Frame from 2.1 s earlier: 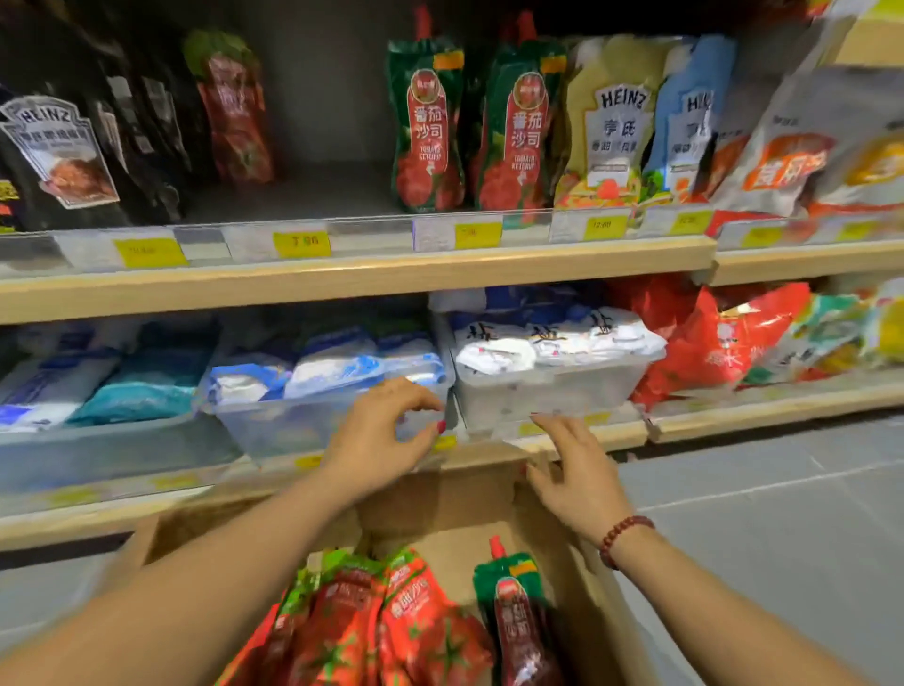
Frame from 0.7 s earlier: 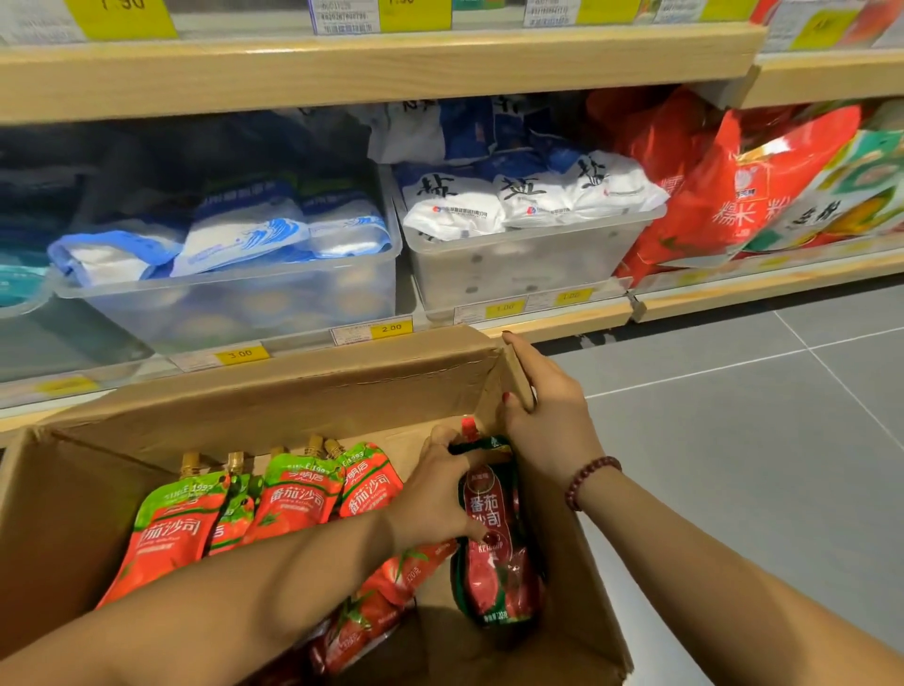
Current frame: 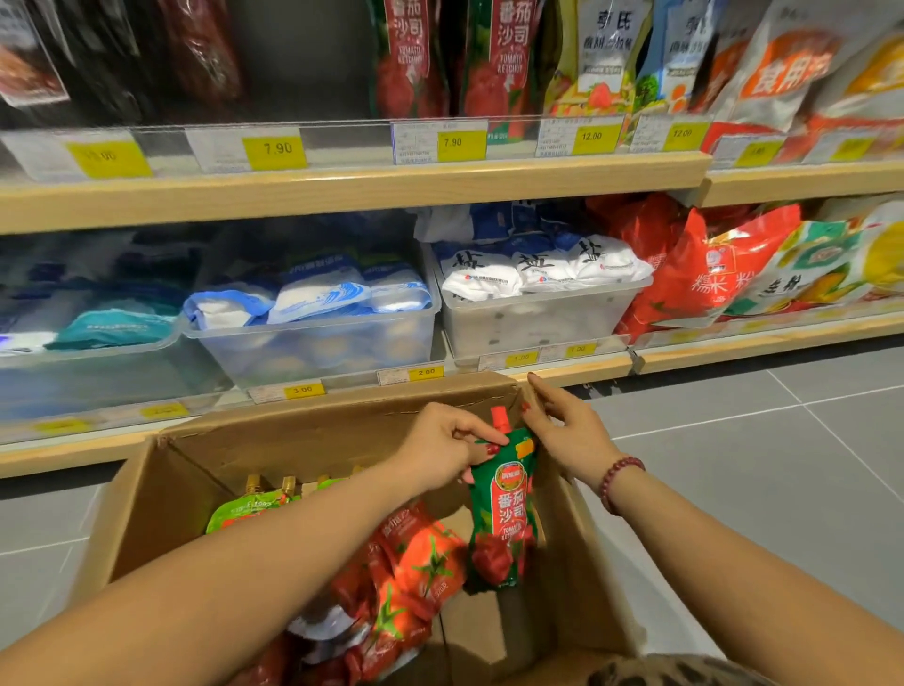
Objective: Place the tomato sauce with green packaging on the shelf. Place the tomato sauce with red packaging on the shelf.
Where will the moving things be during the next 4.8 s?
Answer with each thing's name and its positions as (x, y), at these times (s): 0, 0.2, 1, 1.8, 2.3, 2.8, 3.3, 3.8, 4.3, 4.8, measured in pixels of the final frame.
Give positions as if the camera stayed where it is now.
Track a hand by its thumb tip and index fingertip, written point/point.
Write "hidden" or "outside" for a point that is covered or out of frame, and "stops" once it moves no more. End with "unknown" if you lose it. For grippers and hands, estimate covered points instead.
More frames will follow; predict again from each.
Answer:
green tomato sauce pouch: (501, 504) (484, 426) (430, 30) (413, 40) (419, 34) (423, 42) (425, 50) (434, 58) stops
red tomato sauce pouch: (333, 540) (333, 540) (333, 540) (333, 540) (333, 540) (333, 540) (333, 540) (333, 540) (341, 557) (338, 569)
left hand: (488, 450)/(505, 444) (485, 366)/(505, 354) (320, 9)/outside (349, 145)/(342, 132) (350, 142)/(341, 128) (351, 150)/(343, 134) (350, 140)/(343, 123) (251, 378)/(253, 334) (161, 533)/(176, 473) (163, 526)/(182, 485)
right hand: (521, 406)/(526, 370) (518, 349)/(503, 337) (429, 68)/(428, 55) (407, 61)/(417, 46) (397, 103)/outside unknown

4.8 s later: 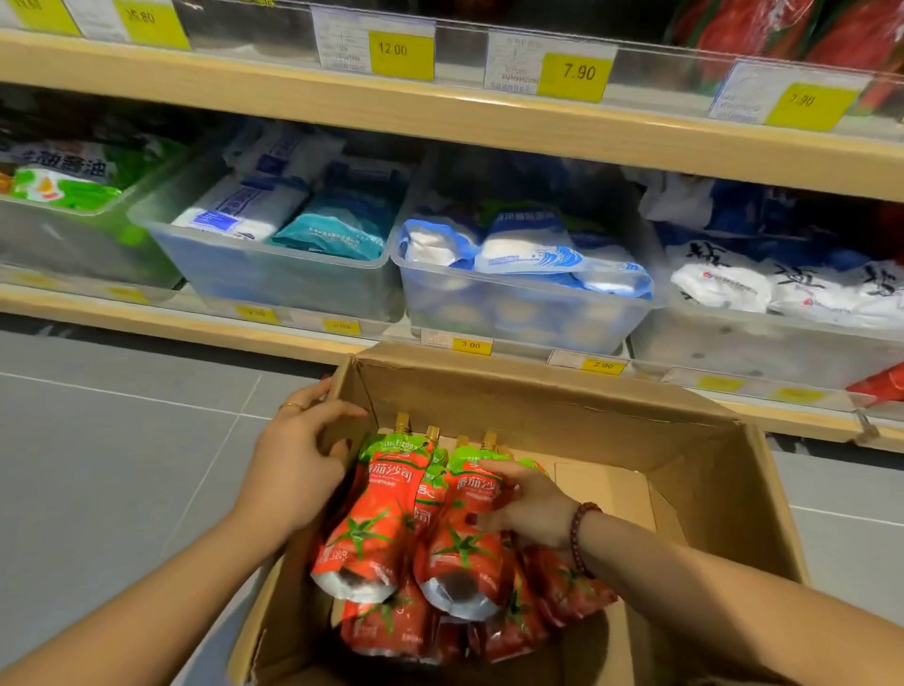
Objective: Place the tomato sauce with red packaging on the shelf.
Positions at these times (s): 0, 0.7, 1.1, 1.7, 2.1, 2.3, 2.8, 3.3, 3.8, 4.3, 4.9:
red tomato sauce pouch: (468, 537) (480, 459) (530, 116) outside outside outside outside outside outside stops
left hand: (341, 444)/(367, 412) (355, 408)/(367, 360) (533, 276)/(516, 47) outside outside (556, 5)/outside (479, 6)/outside outside outside outside (352, 392)/(357, 342)
right hand: (466, 526)/(469, 463) (490, 479)/(477, 375) (540, 146)/outside outside (614, 27)/(630, 82) (618, 19)/(626, 86) (613, 29)/(621, 90) (617, 26)/(619, 84) (626, 13)/(621, 81) (625, 44)/(616, 38) (466, 404)/(456, 390)

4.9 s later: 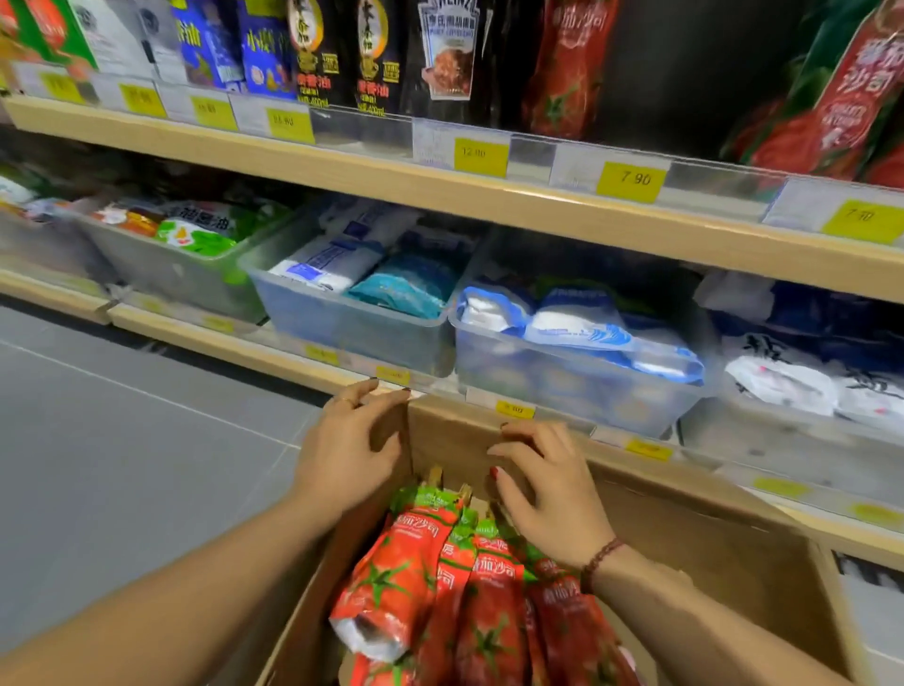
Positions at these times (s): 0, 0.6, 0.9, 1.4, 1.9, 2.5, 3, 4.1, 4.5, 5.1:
red tomato sauce pouch: (398, 573) (392, 575) (395, 576) (445, 595) (462, 443) (555, 177) (611, 16) (577, 83) (577, 87) (554, 86)
left hand: (396, 439)/(407, 393) (388, 436)/(404, 391) (388, 435)/(404, 391) (390, 431)/(400, 389) (384, 360)/(391, 322) (558, 258)/(579, 96) (622, 81)/outside (568, 127)/outside (594, 119)/outside (571, 116)/outside
right hand: (502, 467)/(494, 452) (395, 555)/(429, 482) (390, 570)/(426, 498) (448, 607)/(455, 512) (469, 462)/(488, 367) (567, 184)/(618, 32) (694, 134)/(716, 191) stops

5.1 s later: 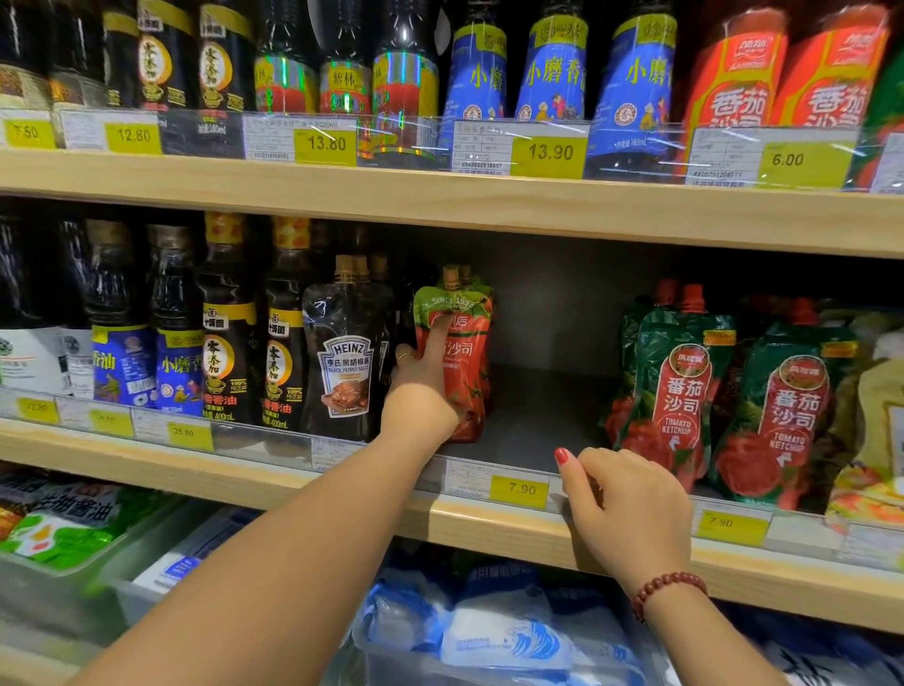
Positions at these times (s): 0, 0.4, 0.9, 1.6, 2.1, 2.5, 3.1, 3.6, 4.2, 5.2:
red tomato sauce pouch: outside outside outside outside outside outside (480, 463) (516, 349) (541, 385) (538, 369)
left hand: (466, 407)/(441, 315) (453, 404)/(433, 331) outside outside outside outside/(399, 678) (486, 528)/(476, 384) (529, 397)/(514, 294) (537, 439)/(551, 322) (524, 418)/(554, 319)
right hand: (566, 453)/(591, 504) (566, 452)/(589, 504) outside outside outside outside/(447, 588) (619, 415)/(621, 364) (587, 490)/(593, 504) (582, 492)/(592, 501) (594, 487)/(593, 497)

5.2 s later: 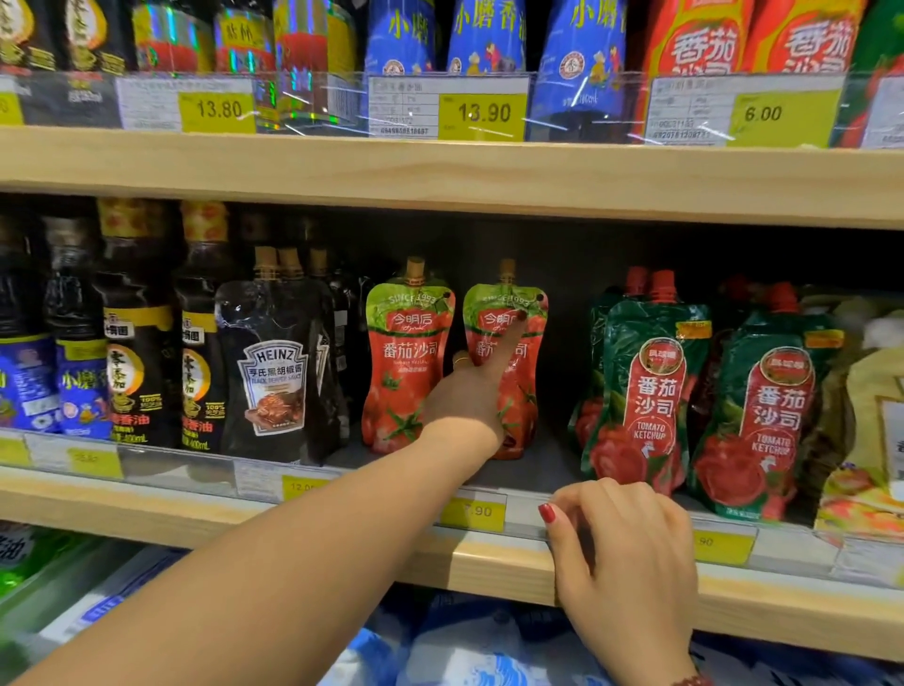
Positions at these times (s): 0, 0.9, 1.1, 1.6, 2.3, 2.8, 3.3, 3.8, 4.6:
red tomato sauce pouch: outside outside outside outside outside outside outside outside (465, 416)
left hand: (488, 425)/(513, 314) (490, 409)/(517, 311) (500, 411)/(503, 339) (336, 678)/(338, 638) outside outside outside outside (482, 495)/(464, 345)
right hand: (556, 506)/(556, 517) (550, 507)/(554, 521) (549, 507)/(554, 521) outside outside outside outside (442, 641)/(409, 615) (549, 511)/(552, 513)

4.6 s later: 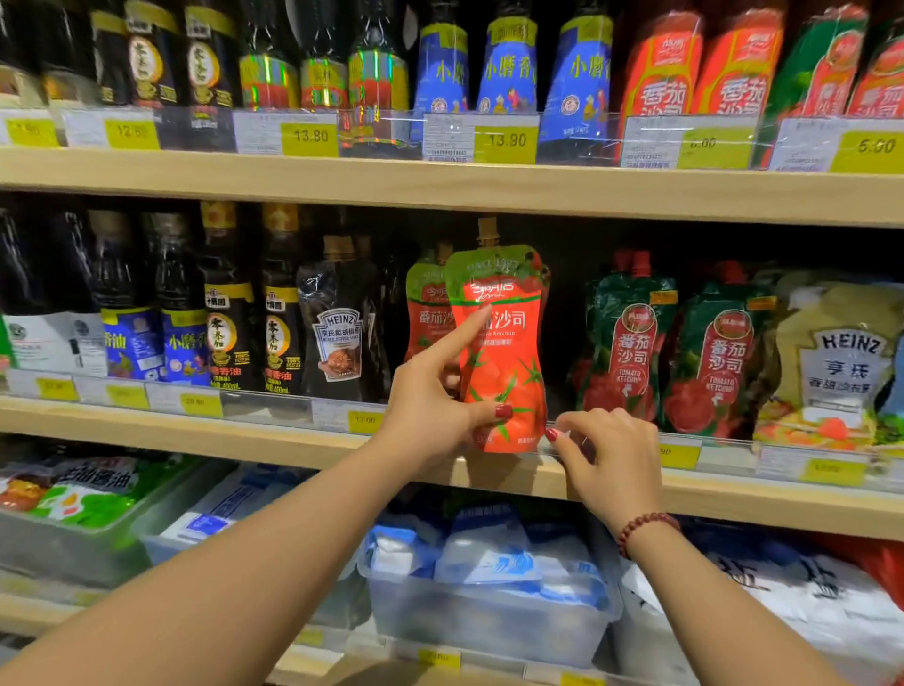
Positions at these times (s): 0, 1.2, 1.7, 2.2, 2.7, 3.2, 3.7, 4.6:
red tomato sauce pouch: (500, 349) (510, 340) (514, 335) (514, 332) (507, 341) stops
red tomato sauce pouch: outside outside outside outside outside outside outside (423, 557)
left hand: (505, 413)/(493, 308) (497, 392)/(502, 292) (501, 381)/(507, 287) (503, 370)/(491, 338) (335, 682)/(343, 634) outside outside (448, 637)/(412, 460)
right hand: (551, 433)/(553, 434) (552, 433)/(554, 437) (554, 432)/(553, 434) (551, 435)/(553, 431) (466, 674)/(456, 648) outside outside (432, 550)/(453, 443)

